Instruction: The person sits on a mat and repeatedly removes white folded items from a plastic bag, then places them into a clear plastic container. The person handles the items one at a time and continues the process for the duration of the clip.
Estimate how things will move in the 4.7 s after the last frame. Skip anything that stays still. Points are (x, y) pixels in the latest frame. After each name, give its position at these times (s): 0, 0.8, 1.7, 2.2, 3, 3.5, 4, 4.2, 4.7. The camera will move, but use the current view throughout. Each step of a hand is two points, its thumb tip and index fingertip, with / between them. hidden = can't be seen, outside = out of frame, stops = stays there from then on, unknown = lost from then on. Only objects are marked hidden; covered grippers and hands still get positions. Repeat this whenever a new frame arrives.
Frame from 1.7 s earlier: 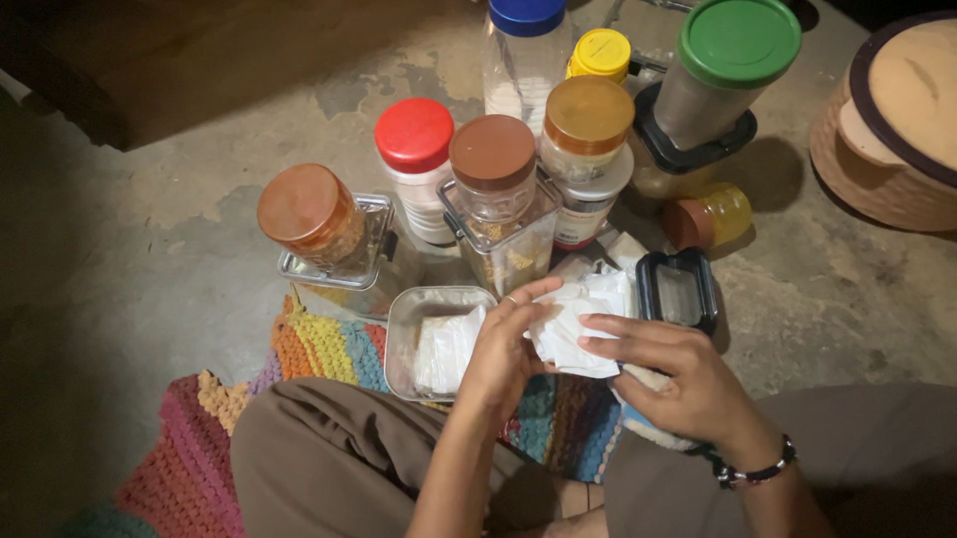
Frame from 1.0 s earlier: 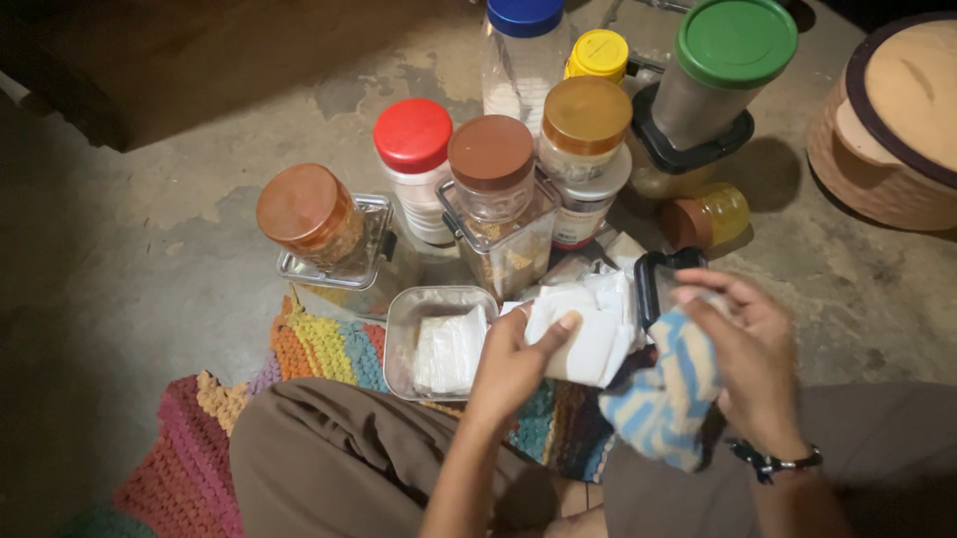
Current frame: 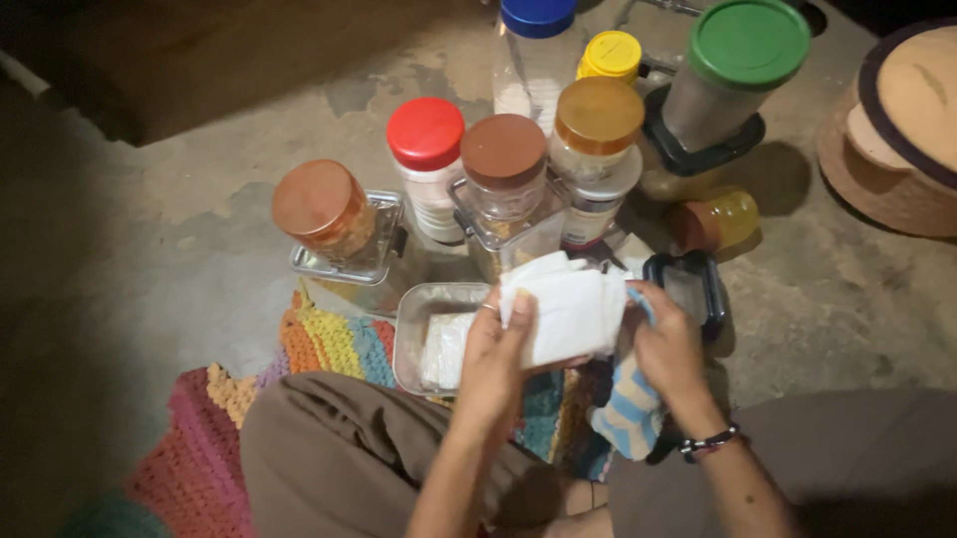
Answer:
blue and cream striped cloth: (628, 396) (616, 395) (611, 396) (620, 390) (628, 390) (633, 389) (634, 389) (634, 388) (642, 381)
folded white paper packet: (565, 311) (460, 332) (471, 342) (472, 349) (459, 344) stops
folded white paper packet: (536, 324) (536, 324) (536, 324) (536, 324) (560, 335) (556, 351) (549, 378) (556, 391) (545, 386)
left hand: (526, 302)/(537, 285) (439, 349)/(451, 309) (466, 391)/(477, 365) (469, 366)/(476, 356) (548, 308)/(556, 303) (541, 346)/(559, 319) (547, 341)/(555, 339) (570, 353)/(567, 356) (576, 384)/(579, 382)
right hand: (632, 311)/(624, 288) (608, 310)/(602, 300) (600, 315)/(596, 305) (610, 307)/(606, 295) (620, 304)/(616, 295) (625, 299)/(620, 290) (629, 299)/(624, 287) (628, 298)/(625, 286) (637, 295)/(634, 281)

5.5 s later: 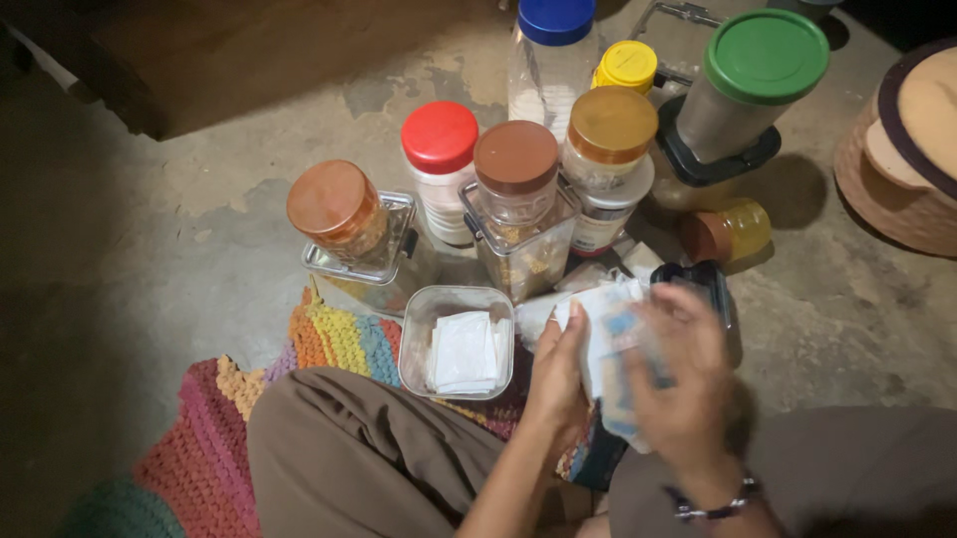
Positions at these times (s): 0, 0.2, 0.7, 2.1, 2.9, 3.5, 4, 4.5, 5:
blue and cream striped cloth: (628, 381) (605, 358) (659, 367) (644, 373) (666, 373) (593, 348) (652, 379) (611, 379) (660, 396)
folded white paper packet: (601, 336) (594, 336) (616, 356) (599, 347) (614, 362) (568, 318) (566, 319) (570, 324) (585, 333)
left hand: (584, 320)/(596, 301) (581, 327)/(597, 309) (578, 326)/(607, 316) (557, 325)/(589, 321) (565, 332)/(595, 326) (525, 306)/(570, 301) (505, 297)/(556, 282) (522, 306)/(568, 298) (525, 303)/(571, 298)
right hand: (641, 340)/(646, 303) (612, 342)/(591, 303) (660, 303)/(654, 267) (642, 336)/(641, 303) (674, 308)/(680, 284) (586, 366)/(567, 331) (649, 318)/(657, 292) (600, 329)/(606, 297) (666, 310)/(646, 299)

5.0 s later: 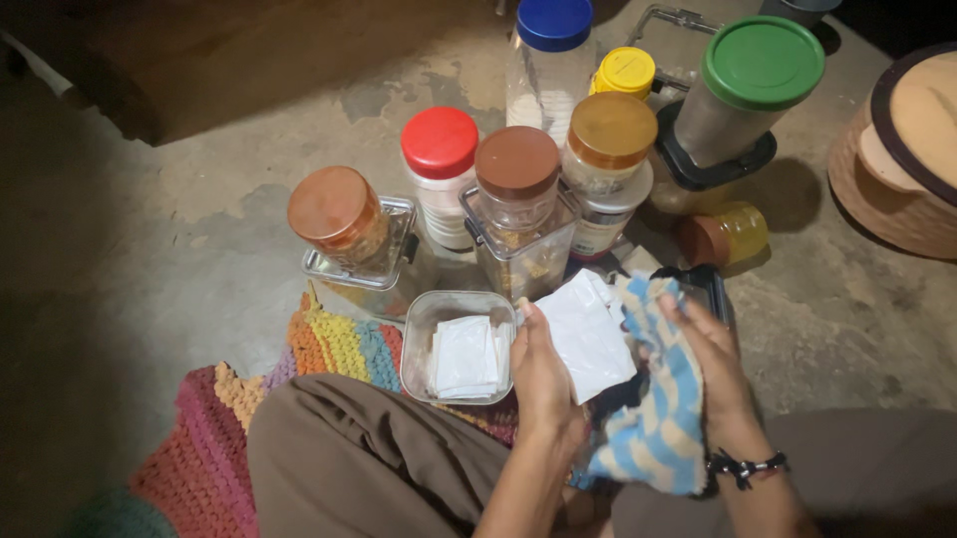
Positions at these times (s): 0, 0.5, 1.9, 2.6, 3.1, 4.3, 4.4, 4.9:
blue and cream striped cloth: (658, 396) (629, 403) (651, 379) (609, 379) (635, 386) (625, 343) (622, 343) (595, 346)
folded white paper packet: (583, 335) (581, 326) (602, 345) (568, 317) (583, 319) (580, 343) (576, 343) (553, 320)
left hand: (524, 305)/(570, 300) (561, 312)/(579, 290) (564, 319)/(594, 309) (523, 294)/(565, 275) (549, 308)/(590, 289) (614, 369)/(592, 308) (613, 366)/(590, 308) (578, 350)/(563, 294)
right hand: (663, 310)/(643, 299) (601, 362)/(609, 321) (658, 308)/(668, 286) (616, 344)/(605, 299) (593, 362)/(620, 290) (632, 332)/(630, 299) (622, 337)/(613, 304) (609, 364)/(574, 335)

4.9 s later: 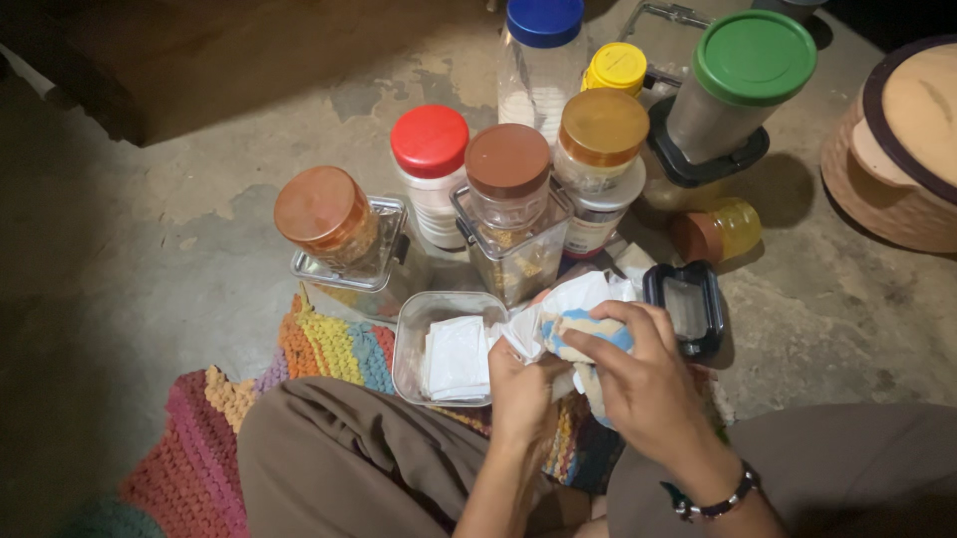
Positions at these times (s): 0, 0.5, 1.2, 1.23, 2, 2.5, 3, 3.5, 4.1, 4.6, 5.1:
blue and cream striped cloth: (588, 347) (599, 353) (675, 402) (675, 408) (651, 417) (632, 361) (641, 387) (605, 387) (650, 396) (596, 378) (671, 389)
folded white paper packet: (546, 321) (551, 314) (597, 348) (600, 351) (569, 319) (604, 346) (605, 371) (620, 342) (599, 365) (603, 336) (595, 370)
left hand: (571, 350)/(556, 295) (555, 320)/(547, 293) (577, 333)/(572, 305) (581, 334)/(574, 307) (554, 329)/(564, 309) (623, 369)/(625, 345) (611, 385)/(618, 354) (617, 408)/(617, 363) (609, 395)/(595, 333) (604, 403)/(605, 359) (597, 385)/(597, 350)
right hand: (602, 365)/(567, 336) (620, 374)/(573, 353) (649, 343)/(654, 287) (641, 347)/(645, 294) (639, 336)/(634, 318) (636, 362)/(624, 327) (639, 372)/(616, 322) (620, 383)/(587, 362) (642, 367)/(629, 343) (596, 373)/(575, 347) (658, 338)/(657, 314)

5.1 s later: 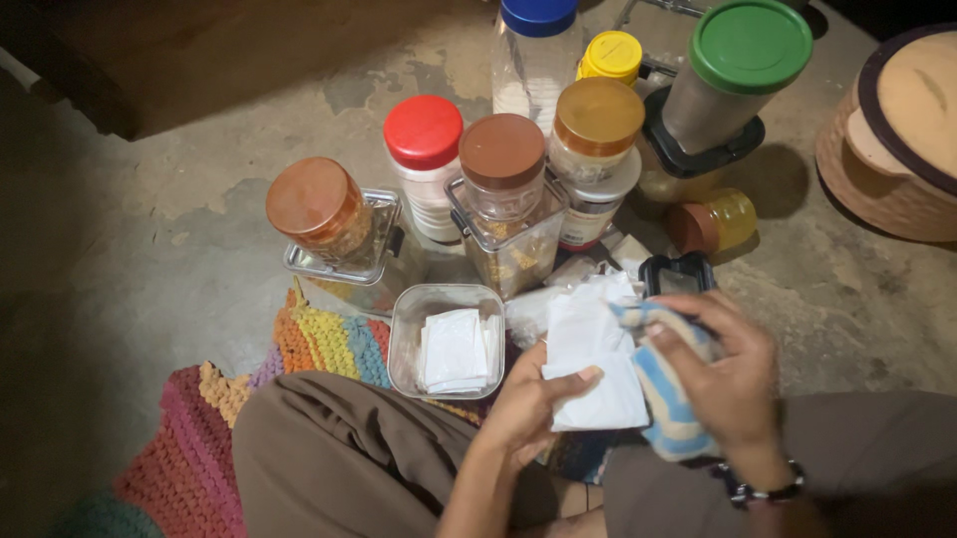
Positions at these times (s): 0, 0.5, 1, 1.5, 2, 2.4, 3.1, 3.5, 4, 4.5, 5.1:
blue and cream striped cloth: (668, 381) (593, 374) (673, 374) (642, 377) (695, 360) (673, 416) (652, 386) (670, 394) (685, 386) (693, 387) (676, 387)
folded white paper packet: (592, 363) (606, 332) (595, 363) (601, 373) (593, 369) (563, 330) (567, 330) (567, 315) (555, 326) (555, 319) (582, 319)
left hand: (594, 377)/(594, 343) (602, 406)/(605, 356) (594, 368)/(594, 343) (606, 386)/(607, 355) (591, 380)/(592, 348) (560, 349)/(563, 316) (575, 331)/(581, 328) (552, 304)/(568, 305) (564, 309)/(532, 286) (543, 309)/(526, 286) (579, 341)/(574, 318)
right hand: (655, 330)/(654, 306) (593, 368)/(574, 349) (669, 319)/(677, 294) (619, 356)/(610, 335) (696, 291)/(701, 264) (623, 340)/(623, 311) (608, 378)/(597, 331) (650, 378)/(640, 364) (667, 371)/(662, 368) (668, 370)/(665, 364) (645, 355)/(646, 335)

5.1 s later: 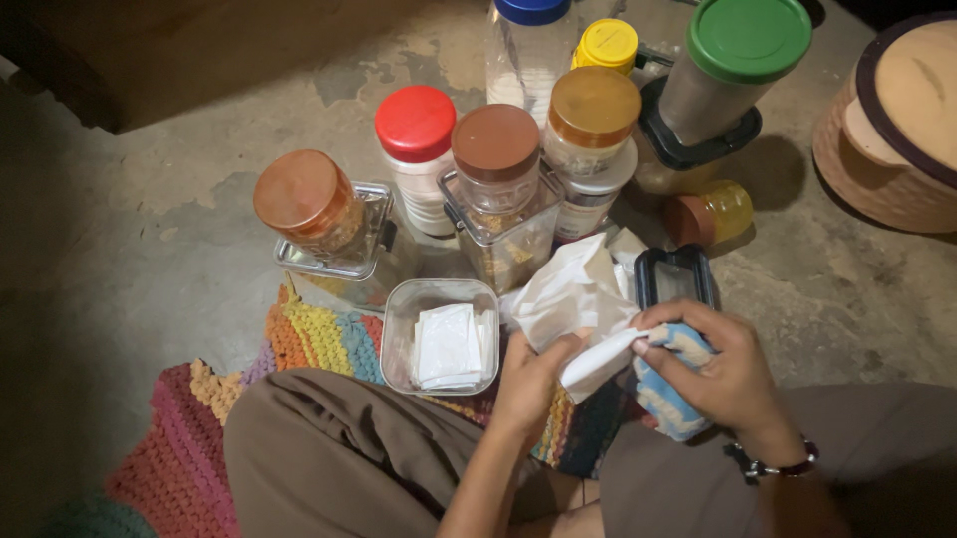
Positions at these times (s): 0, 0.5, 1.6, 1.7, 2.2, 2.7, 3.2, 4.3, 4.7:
blue and cream striped cloth: (673, 381) (669, 392) (655, 401) (655, 401) (669, 406) (673, 414) (665, 399) (649, 334) (579, 310)
folded white paper packet: (579, 314) (578, 314) (589, 284) (586, 285) (602, 324) (599, 352) (605, 346) (569, 309) (571, 328)
left hand: (575, 336)/(570, 313) (588, 347)/(585, 318) (585, 347)/(555, 287) (580, 339)/(553, 283) (586, 360)/(576, 303) (572, 363)/(574, 321) (545, 348)/(573, 328) (566, 342)/(563, 297) (582, 355)/(580, 312)
right hand: (642, 349)/(643, 329) (639, 325)/(644, 289) (639, 324)/(637, 298) (634, 326)/(632, 300) (652, 318)/(636, 308) (648, 355)/(632, 323) (667, 353)/(642, 332) (672, 313)/(695, 255) (608, 322)/(588, 287)

